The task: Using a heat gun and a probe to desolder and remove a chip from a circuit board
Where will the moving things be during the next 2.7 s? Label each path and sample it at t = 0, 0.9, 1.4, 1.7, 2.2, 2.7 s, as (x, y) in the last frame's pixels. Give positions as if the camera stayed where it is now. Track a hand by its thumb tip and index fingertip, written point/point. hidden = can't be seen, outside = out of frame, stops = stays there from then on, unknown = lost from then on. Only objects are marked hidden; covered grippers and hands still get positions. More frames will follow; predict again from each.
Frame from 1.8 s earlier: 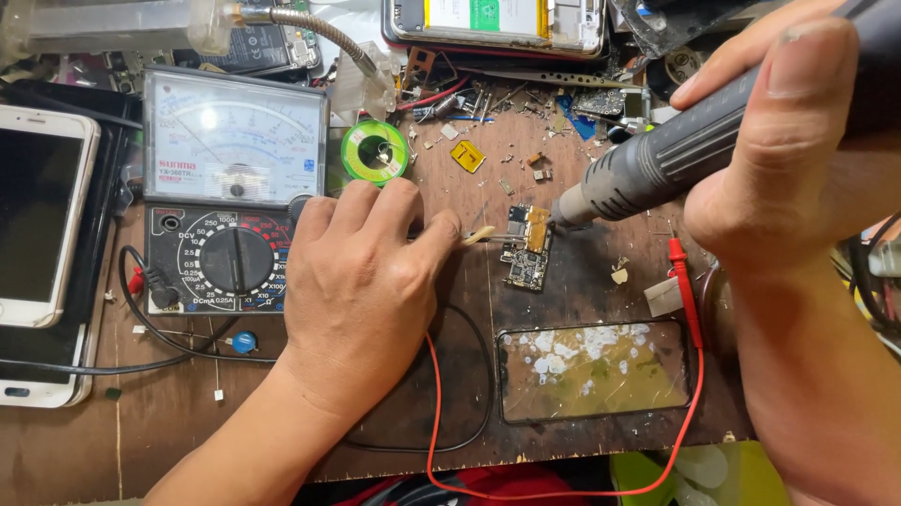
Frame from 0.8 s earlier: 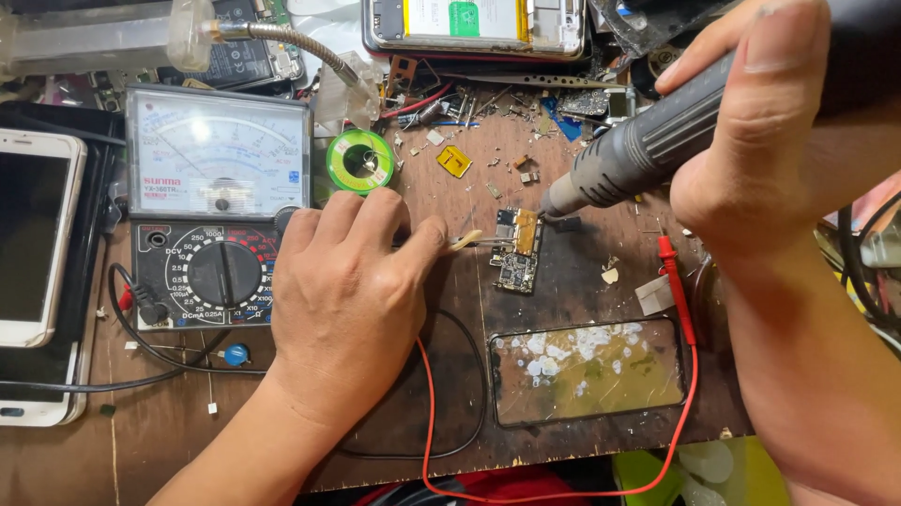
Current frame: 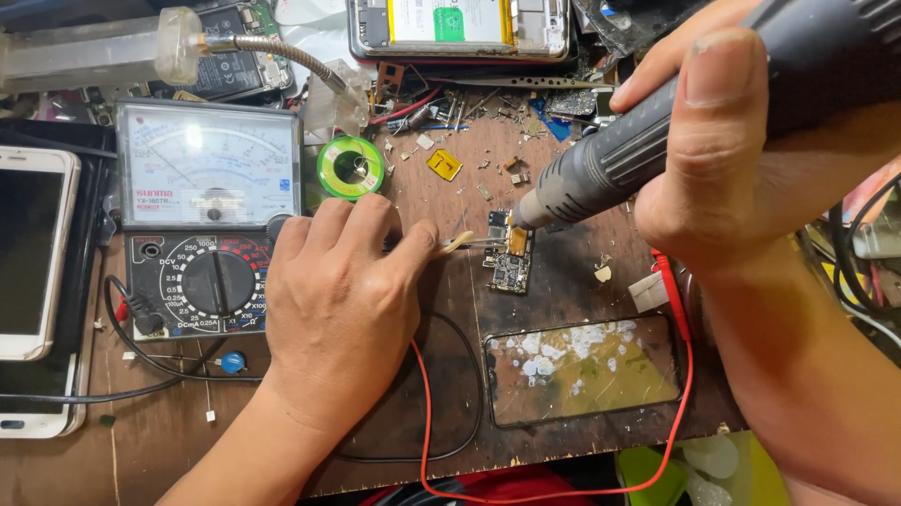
grey heat gun: (659, 134) (674, 157) (679, 154) (683, 152) (683, 150) (678, 122)
left hand: (392, 240)/(410, 249) (380, 241)/(408, 255) (397, 231)/(417, 250) (387, 235)/(426, 244) stops
right hand: (697, 23)/(665, 136) (734, 31)/(662, 133) (746, 31)/(663, 126) (746, 34)/(659, 126) (760, 27)/(664, 118) (757, 9)/(665, 106)

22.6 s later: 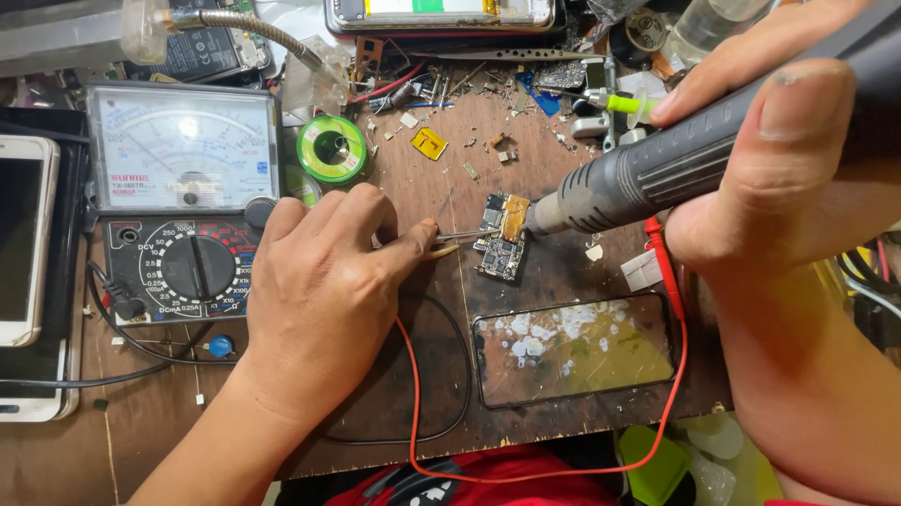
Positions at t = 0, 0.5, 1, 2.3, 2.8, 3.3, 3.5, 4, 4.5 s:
grey heat gun: (693, 152) (700, 140) (700, 164) (695, 175) (694, 174) (698, 165) (698, 161) (704, 145) (710, 131)
right hand: (720, 82)/(666, 127) (734, 73)/(677, 120) (737, 89)/(675, 135) (735, 95)/(675, 144) (737, 92)/(673, 143) (738, 85)/(674, 138) (740, 78)/(675, 133) (752, 55)/(680, 118) (758, 52)/(687, 113)

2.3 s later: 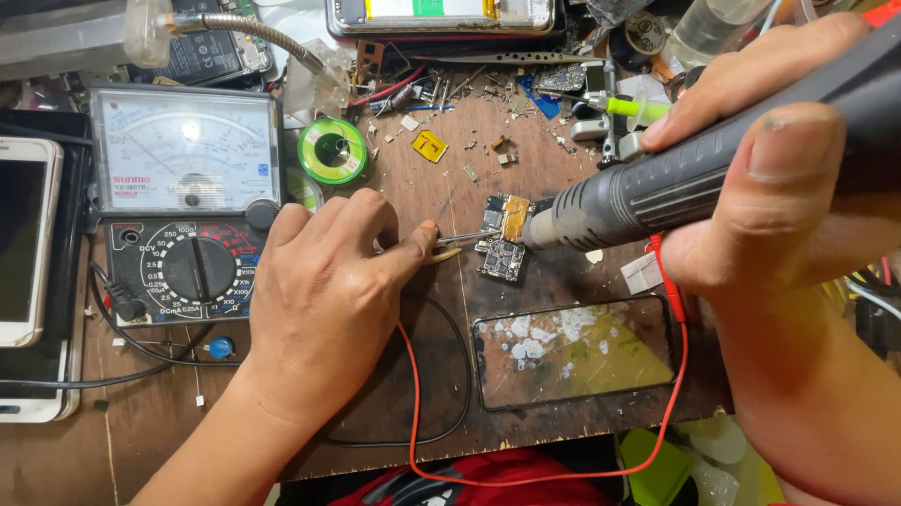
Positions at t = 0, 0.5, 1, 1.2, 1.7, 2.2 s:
grey heat gun: (693, 179) (692, 177) (695, 168) (696, 164) (702, 149) (708, 135)
right hand: (732, 99)/(673, 147) (734, 96)/(671, 147) (735, 89)/(672, 141) (737, 82)/(673, 136) (748, 59)/(678, 121) (755, 56)/(685, 116)

